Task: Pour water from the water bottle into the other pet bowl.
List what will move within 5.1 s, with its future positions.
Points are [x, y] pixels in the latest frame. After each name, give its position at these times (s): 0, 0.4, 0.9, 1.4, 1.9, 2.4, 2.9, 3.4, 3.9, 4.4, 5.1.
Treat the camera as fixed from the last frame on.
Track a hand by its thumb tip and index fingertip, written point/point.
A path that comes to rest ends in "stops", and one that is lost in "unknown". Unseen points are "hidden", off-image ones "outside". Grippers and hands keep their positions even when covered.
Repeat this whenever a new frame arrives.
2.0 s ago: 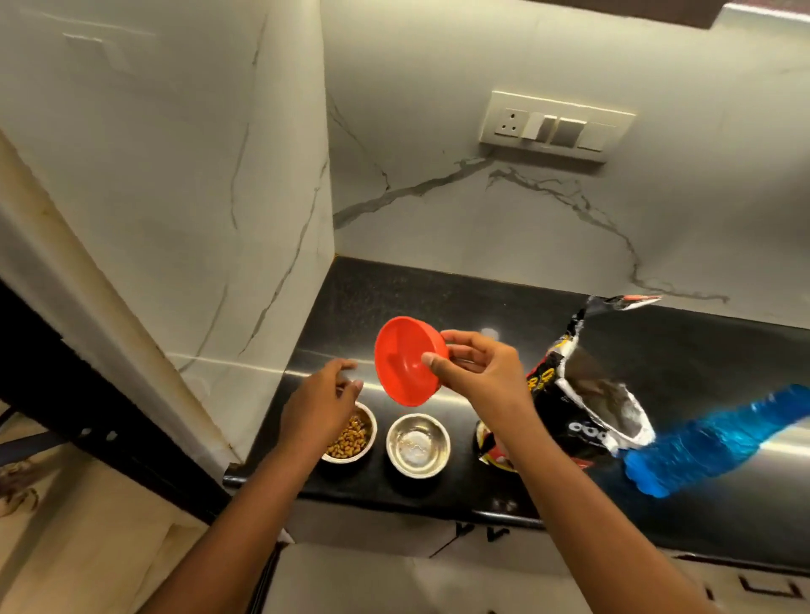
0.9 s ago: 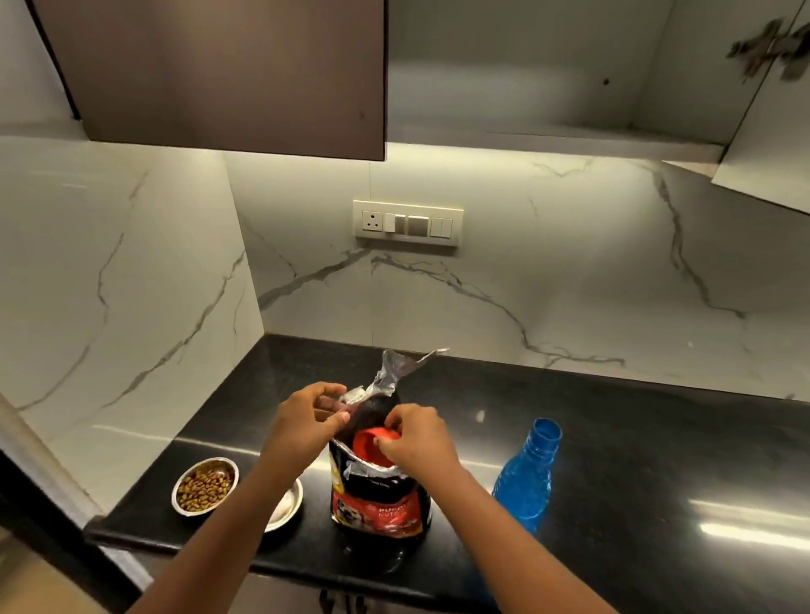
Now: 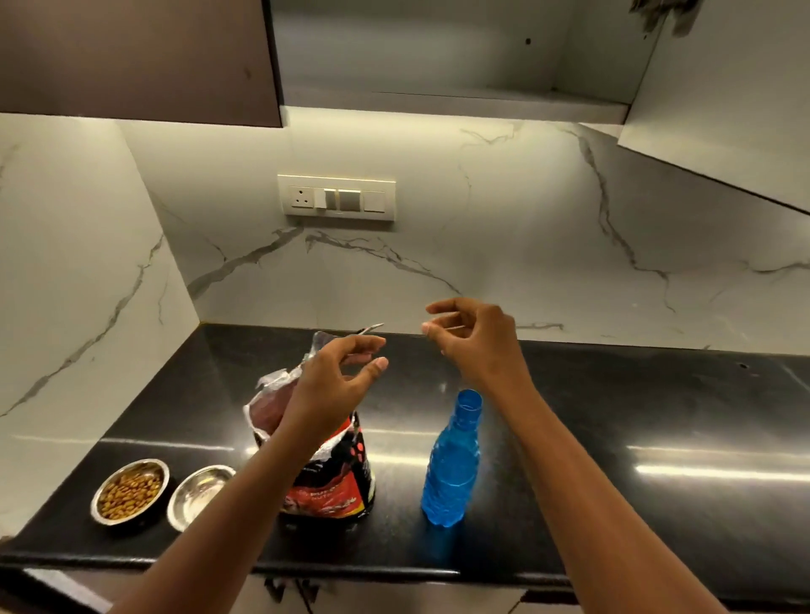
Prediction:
blue plastic water bottle: [453, 463] [453, 463] [455, 460] [422, 505] [269, 545] [261, 563] [258, 567] [264, 574] [269, 574] stops
left hand: [388, 363]/[387, 342] [432, 418]/[429, 397] [424, 457]/[420, 436] [338, 539]/[347, 521] [163, 532]/[151, 532] [177, 517]/[182, 506] [168, 518]/[176, 503] [171, 521]/[182, 508] [171, 521]/[182, 507] [172, 519]/[181, 506] [158, 523]/[166, 508]
right hand: [431, 325]/[435, 312] [487, 468]/[487, 422] [432, 489]/[459, 441] [392, 538]/[418, 480] [232, 592]/[270, 503] [218, 587]/[258, 514] [215, 595]/[255, 531] [224, 600]/[261, 537] [229, 599]/[268, 532] [233, 596]/[271, 531] [235, 595]/[275, 526]

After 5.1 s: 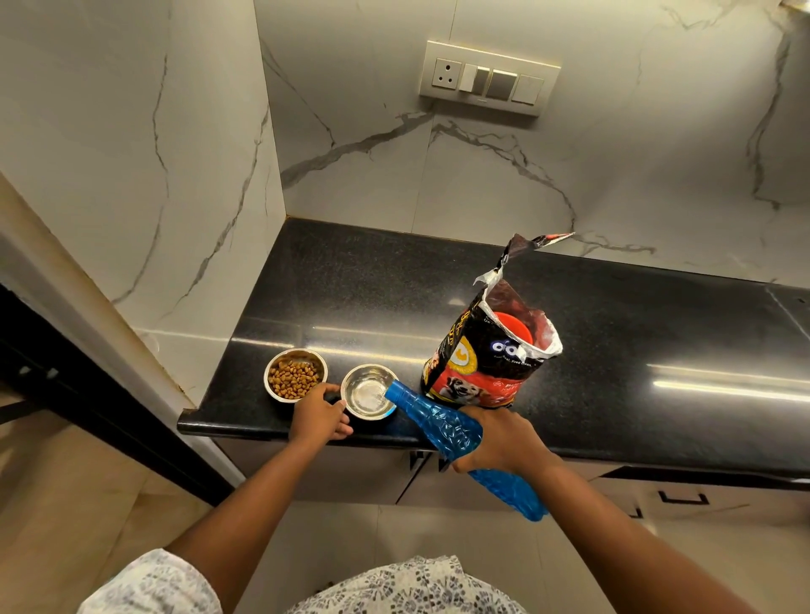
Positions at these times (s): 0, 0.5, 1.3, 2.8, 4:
blue plastic water bottle: [463, 446] [463, 444] [462, 428] [619, 365] [615, 361]
left hand: [339, 404]/[338, 392] [341, 400]/[339, 387] [363, 383]/[363, 369] [572, 397]/[547, 366] [483, 416]/[482, 407]
right hand: [450, 463]/[457, 411] [451, 462]/[455, 411] [446, 449]/[454, 386] [601, 378]/[626, 346] [534, 422]/[536, 414]

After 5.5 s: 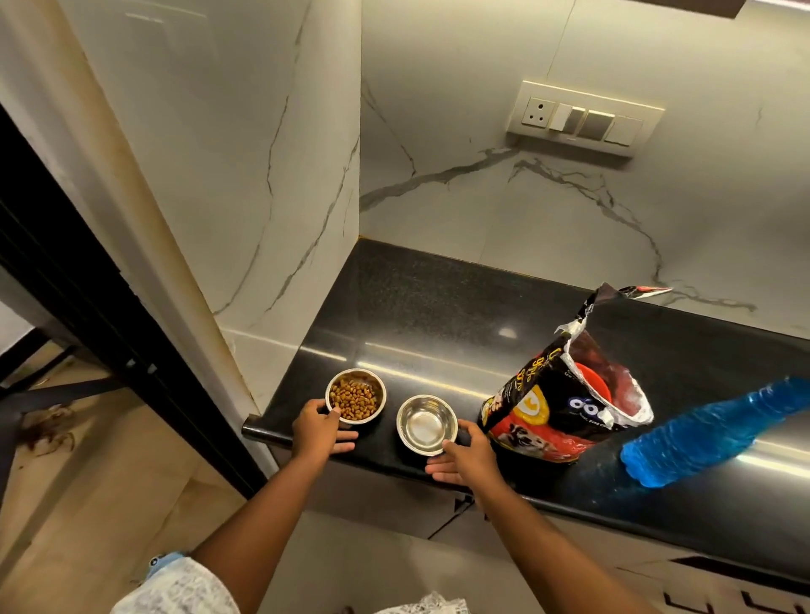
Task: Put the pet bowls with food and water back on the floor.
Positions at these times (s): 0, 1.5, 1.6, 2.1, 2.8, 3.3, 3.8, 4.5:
steel pet bowl with kibble: [356, 396] outside outside outside outside outside outside outside
steel pet bowl for water: [427, 424] [239, 536] [207, 554] [61, 606] [16, 572] [84, 570] [143, 576] [146, 580]
left hand: [335, 411]/[334, 405] outside outside outside outside outside outside outside
right hand: [446, 443]/[450, 425] [275, 516]/[262, 499] [245, 538]/[231, 516] [128, 576]/[125, 543] [72, 550]/[67, 534] [117, 546]/[117, 539] [168, 559]/[161, 553] [173, 565]/[164, 559]

